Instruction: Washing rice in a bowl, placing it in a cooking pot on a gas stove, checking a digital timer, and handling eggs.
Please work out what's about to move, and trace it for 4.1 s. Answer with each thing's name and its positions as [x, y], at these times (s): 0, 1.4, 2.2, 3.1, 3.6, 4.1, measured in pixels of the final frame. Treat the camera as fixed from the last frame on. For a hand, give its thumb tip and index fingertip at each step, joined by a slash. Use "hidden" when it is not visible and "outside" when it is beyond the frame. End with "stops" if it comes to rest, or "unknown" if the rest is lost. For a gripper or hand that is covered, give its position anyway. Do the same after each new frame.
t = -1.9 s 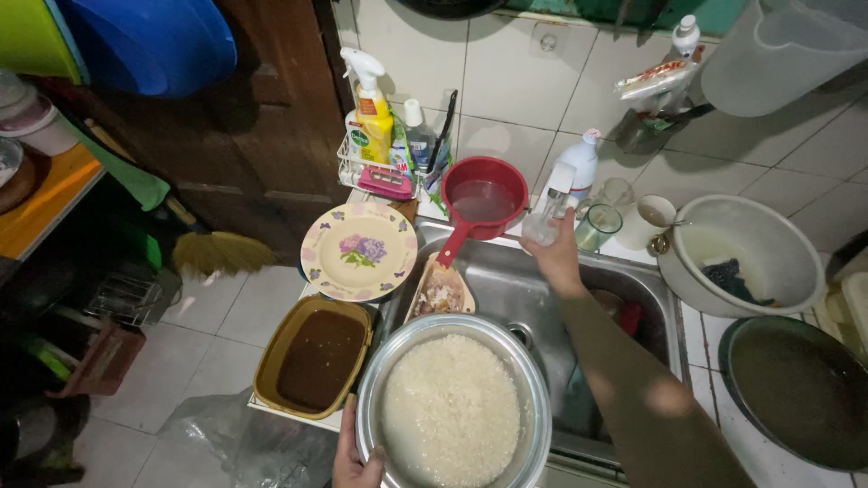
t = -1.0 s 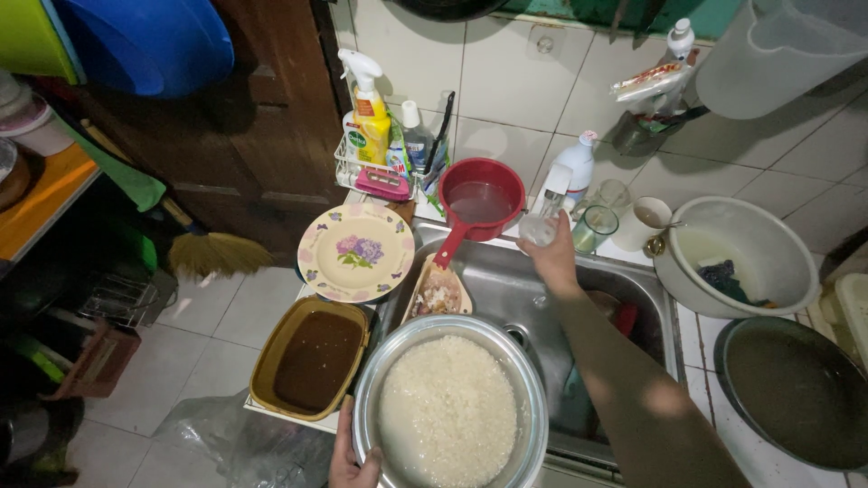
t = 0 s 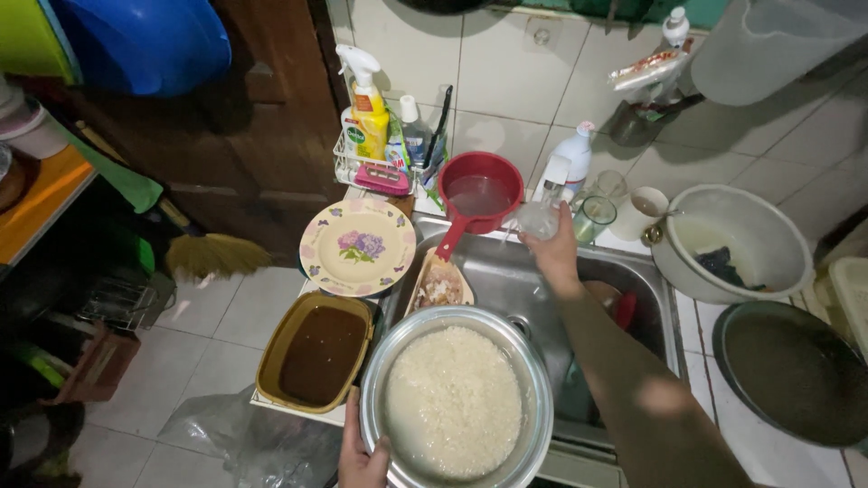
small clear plastic cup: [537, 221] [495, 391] [533, 211] stops
metal pot of rice: [456, 399] [443, 393] [449, 381] stops
left hand: [384, 442]/[354, 394] [380, 433]/[341, 382] [383, 422]/[346, 375] stops
right hand: [521, 234]/[564, 201] [530, 389]/[494, 373] [521, 224]/[554, 187] [521, 219]/[559, 181] stops

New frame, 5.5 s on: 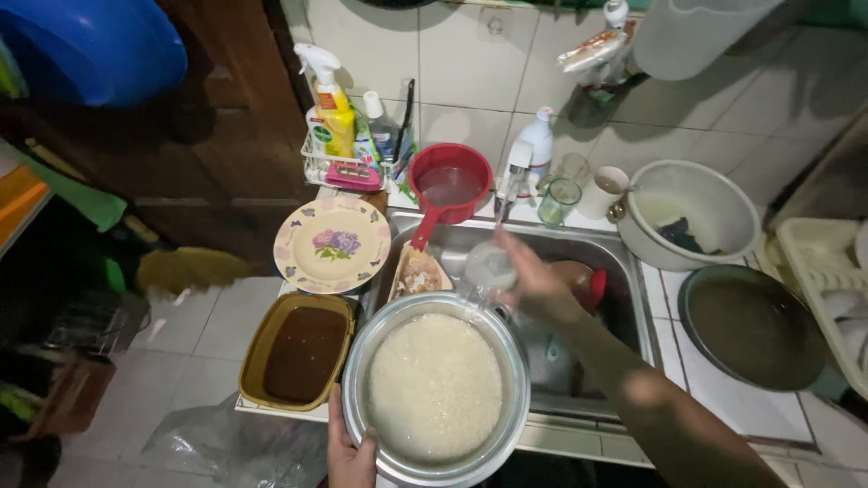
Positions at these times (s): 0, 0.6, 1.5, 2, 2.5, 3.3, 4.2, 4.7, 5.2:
small clear plastic cup: [488, 268] [501, 255] [505, 216] [506, 215] [506, 216] [506, 217] [476, 298] [492, 258] [508, 214]
left hand: [372, 432]/[336, 388] [367, 447]/[330, 399] [358, 449]/[325, 400] [360, 444]/[326, 398] [362, 444]/[327, 398] [363, 446]/[326, 397] [373, 434]/[337, 391] [367, 440]/[332, 392] [364, 442]/[329, 392]
right hand: [492, 298]/[501, 233] [499, 276]/[522, 217] [493, 230]/[532, 194] [493, 228]/[531, 193] [493, 228]/[530, 193] [493, 229]/[530, 195] [495, 321]/[479, 268] [493, 280]/[508, 225] [496, 227]/[531, 193]

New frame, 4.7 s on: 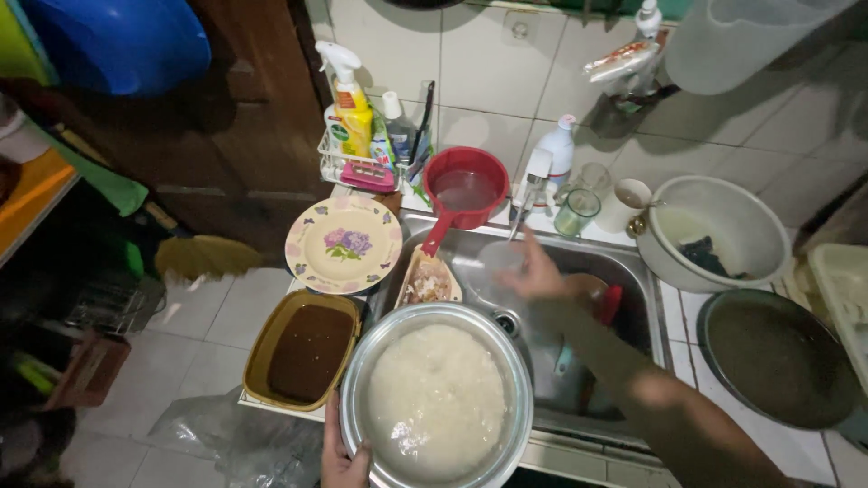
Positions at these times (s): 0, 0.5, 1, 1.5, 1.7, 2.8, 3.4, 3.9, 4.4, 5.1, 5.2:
small clear plastic cup: [500, 262] [518, 216] [518, 217] [519, 217] [518, 216] [521, 212] [478, 303] [491, 271] [526, 210] stops
right hand: [500, 285]/[518, 228] [505, 229]/[543, 195] [505, 230]/[544, 195] [505, 229]/[545, 194] [506, 228]/[544, 193] [509, 227]/[544, 189] [490, 315]/[481, 273] [496, 296]/[504, 243] [512, 222]/[550, 187] stops

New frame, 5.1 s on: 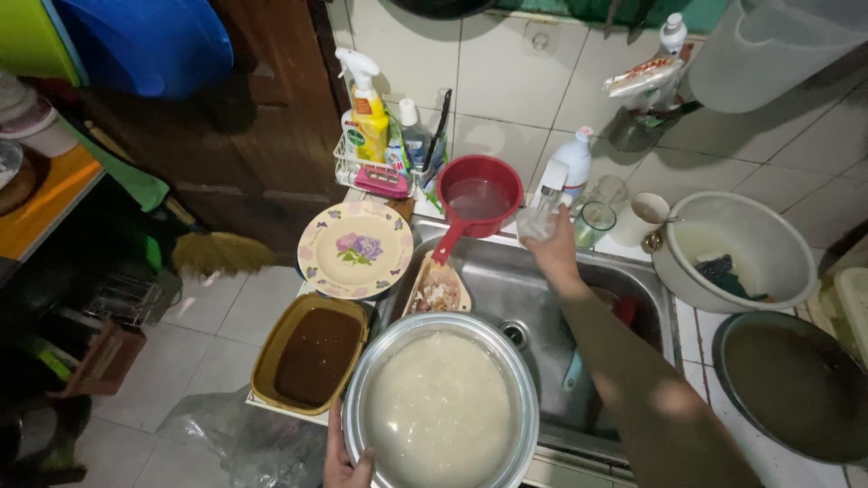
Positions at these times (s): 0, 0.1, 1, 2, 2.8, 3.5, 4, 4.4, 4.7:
small clear plastic cup: [536, 225] [536, 226] [535, 224] [480, 312] [532, 222] [526, 224] stops
right hand: [523, 239]/[565, 203] [523, 240]/[566, 204] [523, 237]/[566, 202] [499, 330]/[485, 278] [521, 234]/[557, 199] [515, 235]/[555, 194] stops

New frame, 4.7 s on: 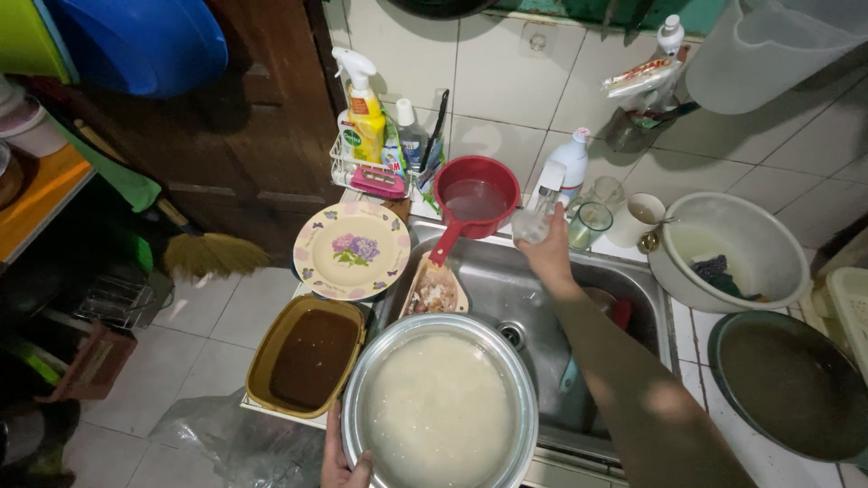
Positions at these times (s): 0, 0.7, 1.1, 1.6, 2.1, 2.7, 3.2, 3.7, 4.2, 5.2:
small clear plastic cup: [529, 226] [516, 256] [483, 325] [537, 240] [539, 226] [538, 226] [539, 224] [540, 227] [541, 223] [479, 319]
metal pot of rice: [439, 409] [443, 406] [442, 400] [441, 400] [438, 397] [437, 397] [438, 396] [439, 399] [444, 399] [442, 390]
left hand: [366, 455]/[333, 403] [368, 449]/[337, 394] [371, 444]/[341, 391] [368, 442]/[340, 388] [363, 441]/[338, 385] [363, 438]/[334, 384] [364, 437]/[336, 387] [366, 437]/[335, 389] [370, 442]/[339, 390] [372, 435]/[340, 381]
right hand: [517, 241]/[563, 201] [510, 276]/[542, 223] [495, 339]/[471, 320] [527, 257]/[565, 212] [527, 236]/[567, 204] [525, 239]/[566, 203] [525, 238]/[566, 201] [527, 239]/[567, 203] [529, 239]/[567, 202] [498, 346]/[455, 333]

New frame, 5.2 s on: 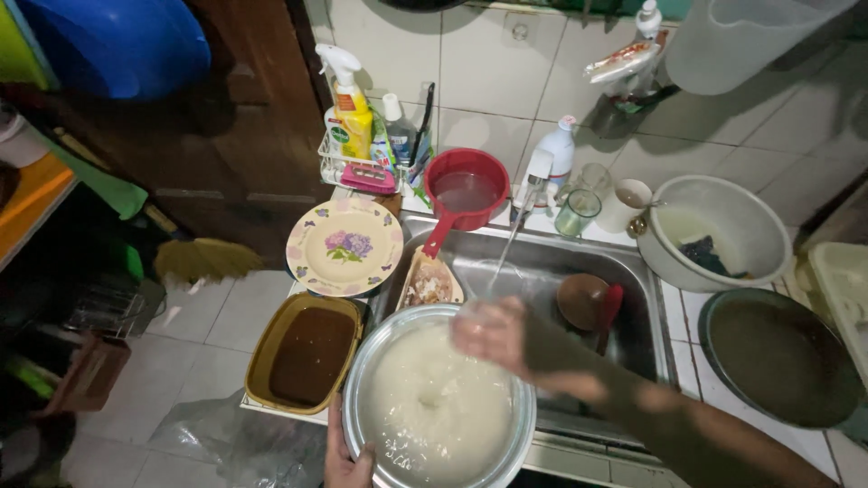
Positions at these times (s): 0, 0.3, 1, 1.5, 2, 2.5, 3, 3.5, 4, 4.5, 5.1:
small clear plastic cup: [472, 327] [515, 253] [526, 227] [526, 229] [526, 229] [527, 230] [529, 231] [532, 228] [489, 313] [498, 272] [511, 234]
left hand: [369, 448]/[335, 393] [366, 446]/[334, 398] [358, 449]/[328, 399] [358, 453]/[328, 397] [359, 453]/[327, 401] [359, 451]/[327, 400] [363, 456]/[333, 403] [370, 448]/[338, 393] [384, 422]/[349, 376] [379, 438]/[345, 381] [377, 438]/[341, 389]
right hand: [492, 353]/[448, 341] [507, 267]/[524, 230] [509, 238]/[550, 206] [508, 238]/[550, 207] [510, 240]/[551, 208] [510, 241]/[549, 209] [515, 243]/[547, 210] [520, 244]/[552, 207] [489, 320]/[480, 280] [502, 296]/[515, 249] [510, 244]/[537, 196]

